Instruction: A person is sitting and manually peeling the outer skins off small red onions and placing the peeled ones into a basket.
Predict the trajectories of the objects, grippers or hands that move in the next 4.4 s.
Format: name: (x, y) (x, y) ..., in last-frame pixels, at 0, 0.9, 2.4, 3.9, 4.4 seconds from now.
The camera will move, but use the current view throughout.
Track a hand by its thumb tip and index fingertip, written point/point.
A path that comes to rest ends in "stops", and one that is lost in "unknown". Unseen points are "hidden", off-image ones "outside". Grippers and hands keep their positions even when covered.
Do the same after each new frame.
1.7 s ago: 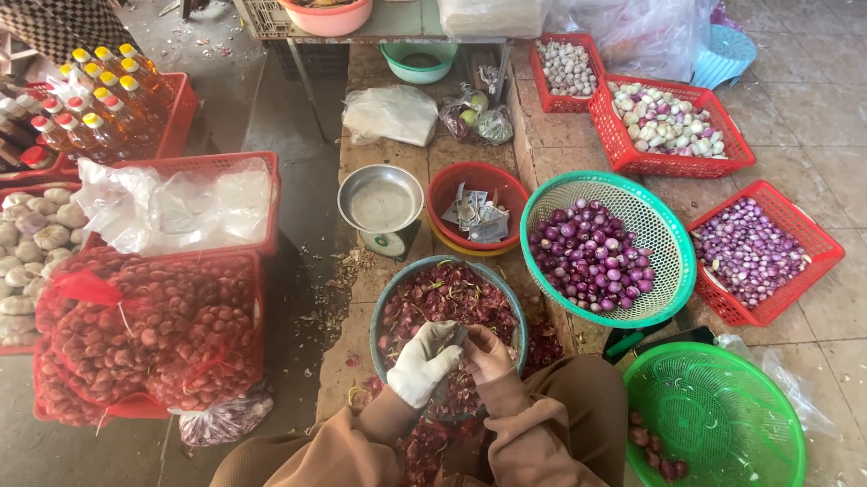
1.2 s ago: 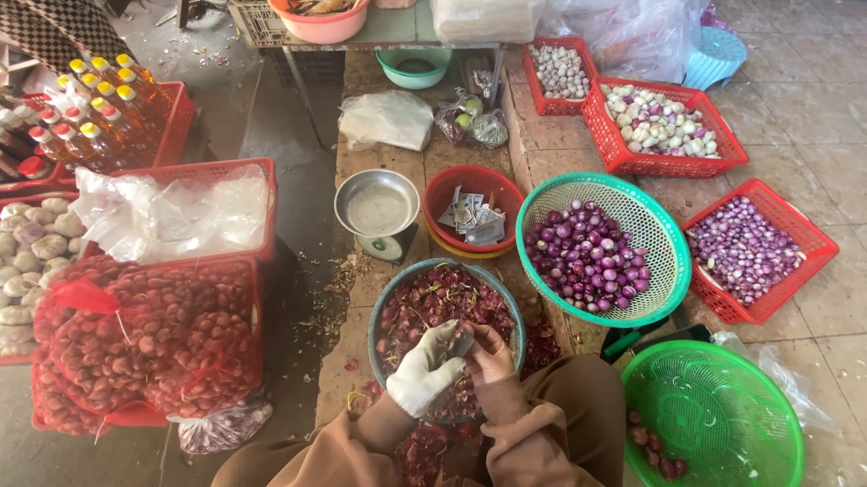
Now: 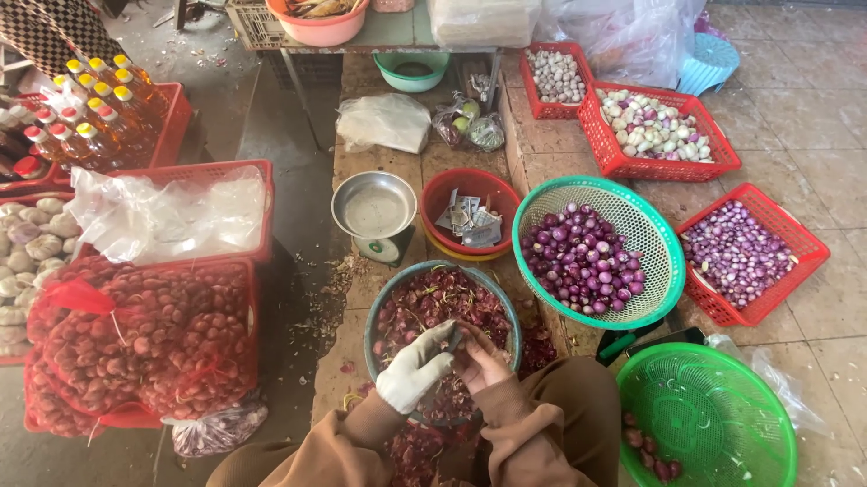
green-handled knife: (447, 352) (444, 368) (420, 376) (415, 387) (416, 384)
left hand: (451, 359)/(451, 324) (455, 373)/(460, 326) (430, 338)/(435, 356) (435, 337)/(419, 312) (430, 336)/(426, 310)

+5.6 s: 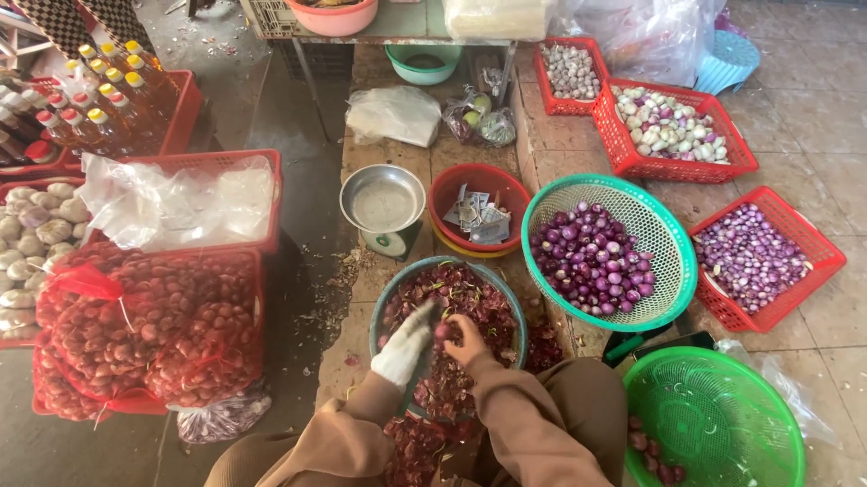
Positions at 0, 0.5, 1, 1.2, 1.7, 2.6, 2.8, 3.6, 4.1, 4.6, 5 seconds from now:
green-handled knife: (424, 353) (456, 349) (436, 382) (427, 379) (459, 348) (467, 356) (442, 375) (445, 370) (457, 367) (465, 357) (466, 358)
small red onion: (443, 330) (473, 336) (465, 334) (465, 334) (471, 339) (478, 340) (468, 338) (472, 336) stops
left hand: (422, 330)/(422, 311) (457, 359)/(456, 325) (459, 357)/(464, 321) (451, 349)/(461, 322) (463, 362)/(463, 339) (465, 370)/(467, 330) (459, 352)/(457, 323) (459, 354)/(457, 320) (470, 373)/(458, 325) stops
right hand: (444, 349)/(445, 324) (466, 338)/(467, 322) (472, 337)/(463, 317) (474, 339)/(466, 320) (470, 346)/(471, 333) (474, 341)/(471, 332) (474, 340)/(459, 327) (474, 339)/(462, 327) (478, 340)/(478, 327) (475, 345)/(466, 327) (477, 341)/(478, 323)

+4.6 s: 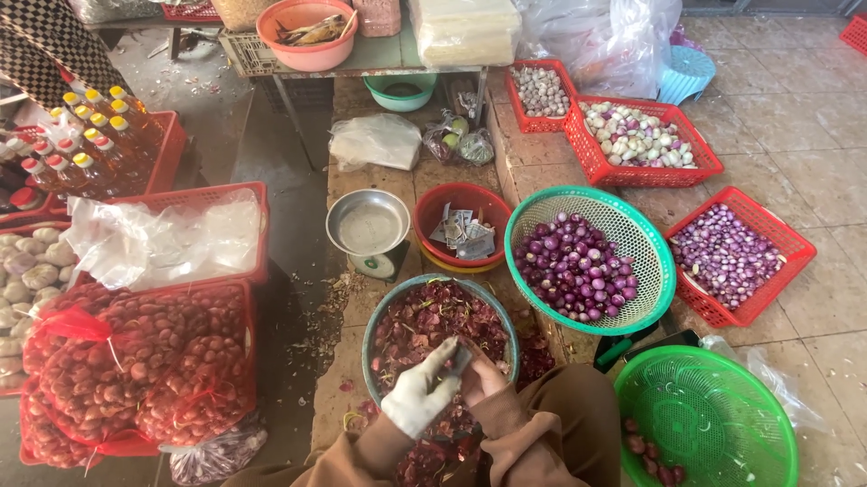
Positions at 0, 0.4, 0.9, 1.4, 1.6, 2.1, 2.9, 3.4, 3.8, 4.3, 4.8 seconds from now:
green-handled knife: (452, 368) (454, 369) (453, 371) (454, 372) (453, 371) (418, 396) (399, 400) (407, 388) (406, 395) (398, 389) (422, 386)
small red onion: (463, 348) (464, 343) (464, 345) (464, 344) (464, 342) (461, 365) hidden hidden hidden hidden hidden
left hand: (453, 381)/(449, 338) (452, 384)/(449, 341) (451, 382)/(450, 342) (452, 386)/(453, 345) (452, 381)/(449, 342) (434, 357)/(426, 326) (421, 354)/(416, 326) (421, 360)/(417, 324) (426, 359)/(413, 328) (414, 350)/(401, 319) (438, 362)/(437, 334)
right hand: (464, 356)/(454, 340) (466, 352)/(466, 335) (465, 356)/(465, 337) (464, 353)/(461, 333) (461, 356)/(458, 334) (478, 362)/(465, 352) (416, 383)/(412, 378) (404, 401)/(409, 381) (442, 356)/(440, 338) (415, 358)/(415, 346) (450, 343)/(446, 333)

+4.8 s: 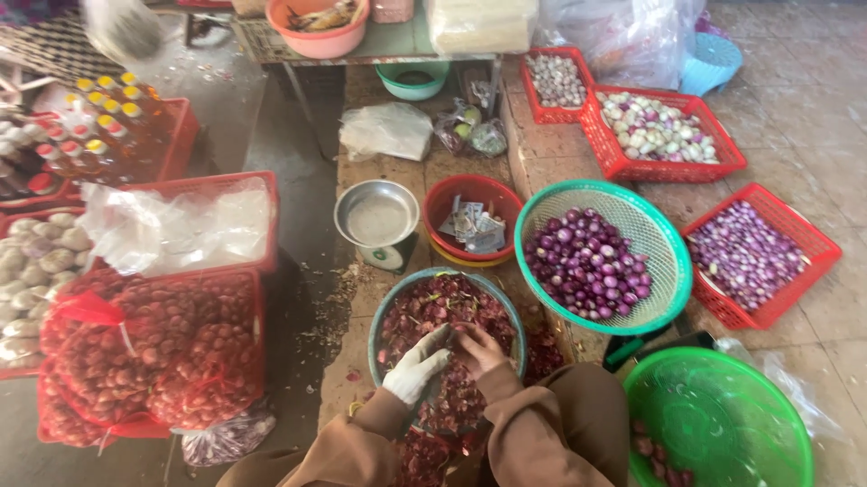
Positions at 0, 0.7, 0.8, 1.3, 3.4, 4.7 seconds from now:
green-handled knife: (431, 376) (434, 342) (434, 342) (434, 342) (434, 342) (462, 394)
small red onion: hidden hidden hidden hidden (487, 377) (485, 353)
clear plastic bag of small dried fish: (125, 27) (125, 27) (150, 66) (219, 96) (380, 206) (380, 206)
left hand: (448, 353)/(447, 326) (236, 161)/(209, 149) (208, 140)/(156, 142) (231, 122)/(233, 143) (360, 291)/(355, 291) (478, 389)/(470, 342)
right hand: (460, 335)/(456, 325) (478, 337)/(480, 333) (481, 340)/(479, 339) (478, 340)/(477, 340) (493, 370)/(490, 366) (493, 356)/(491, 343)

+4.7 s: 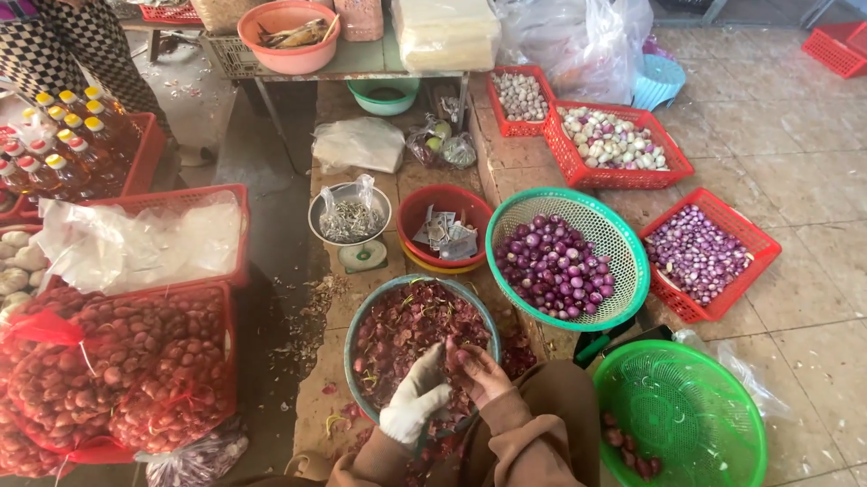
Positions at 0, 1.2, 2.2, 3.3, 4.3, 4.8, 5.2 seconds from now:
green-handled knife: (433, 398) (439, 397) (427, 394) (432, 410) (427, 408) (429, 413) (443, 383)
left hand: (449, 391)/(440, 346) (453, 382)/(450, 346) (443, 374)/(439, 342) (445, 387)/(450, 349) (439, 378)/(435, 347) (440, 386)/(449, 346) (450, 386)/(441, 373)
right hand: (465, 360)/(463, 347) (470, 367)/(472, 355) (464, 372)/(459, 354) (465, 368)/(460, 353) (461, 366)/(459, 348) (461, 370)/(457, 353) (450, 374)/(453, 364)

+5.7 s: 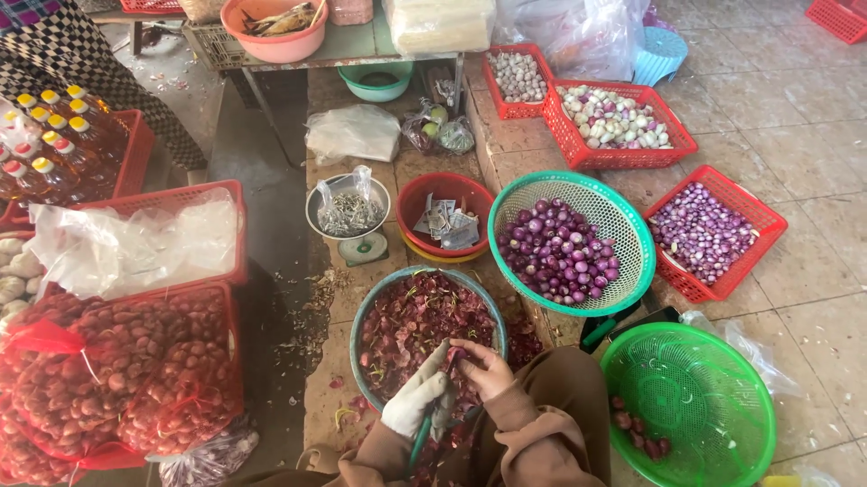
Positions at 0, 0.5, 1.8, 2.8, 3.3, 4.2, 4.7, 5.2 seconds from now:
green-handled knife: (432, 407) (426, 406) (418, 360) (418, 360) (418, 360) (418, 360) (418, 363) (388, 368)
clear plastic bag of small dried fish: (347, 208) (347, 208) (347, 208) (207, 134) (173, 115) hidden hidden hidden
pale blue banknote: hidden hidden (108, 1) (108, 1) (107, 1) (417, 151) hidden hidden
left hand: (443, 380)/(448, 343) (434, 370)/(454, 340) (411, 302)/(389, 285) (191, 110)/(187, 112) (147, 75)/(141, 74) (401, 186)/(398, 184) (437, 348)/(426, 317) (421, 352)/(402, 328)
right hand: (455, 362)/(451, 342) (460, 360)/(455, 337) (511, 291)/(507, 277) unknown

